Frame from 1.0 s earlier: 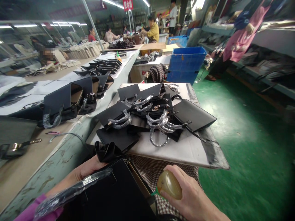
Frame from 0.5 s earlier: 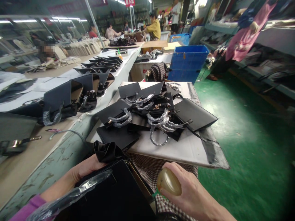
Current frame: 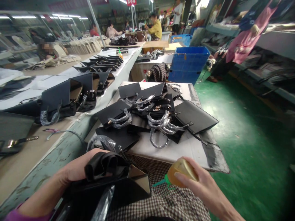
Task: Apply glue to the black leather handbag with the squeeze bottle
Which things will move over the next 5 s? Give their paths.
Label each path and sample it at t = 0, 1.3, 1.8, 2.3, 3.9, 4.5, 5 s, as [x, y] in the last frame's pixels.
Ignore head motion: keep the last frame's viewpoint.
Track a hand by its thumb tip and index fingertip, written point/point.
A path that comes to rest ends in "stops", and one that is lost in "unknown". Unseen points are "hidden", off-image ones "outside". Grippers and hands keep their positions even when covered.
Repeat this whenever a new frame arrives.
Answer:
black leather handbag with wrapped handles: [107, 187] [114, 185] [115, 184] hidden [119, 191] stops
amber glue squeeze bottle with green nozzle: [180, 174] [159, 164] [160, 164] [162, 163] [166, 174] [163, 177] [166, 177]
left hand: [111, 173]/[112, 174] [114, 187]/[112, 190] [116, 190]/[113, 194] unknown
right hand: [177, 172]/[177, 163] [155, 162]/[157, 158] [156, 163]/[159, 158] [158, 162]/[162, 156] [163, 172]/[165, 166] [161, 175]/[163, 169] [163, 171]/[164, 171]

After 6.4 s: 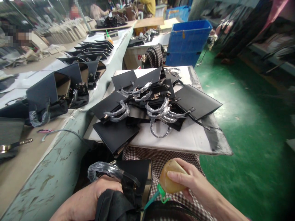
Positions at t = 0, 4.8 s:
black leather handbag with wrapped handles: [122, 190] [107, 180]
left hand: [117, 197]/[119, 202] [126, 205]/[130, 177]
right hand: [166, 172]/[166, 173] [166, 158]/[149, 171]

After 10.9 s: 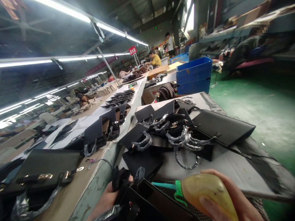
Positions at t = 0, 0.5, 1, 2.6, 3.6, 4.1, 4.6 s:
black leather handbag with wrapped handles: hidden [152, 209] [152, 209] hidden [152, 217] [151, 220] outside
amber glue squeeze bottle with green nozzle: hidden [210, 183] [193, 173] [215, 211] [213, 212] [210, 210] [212, 206]

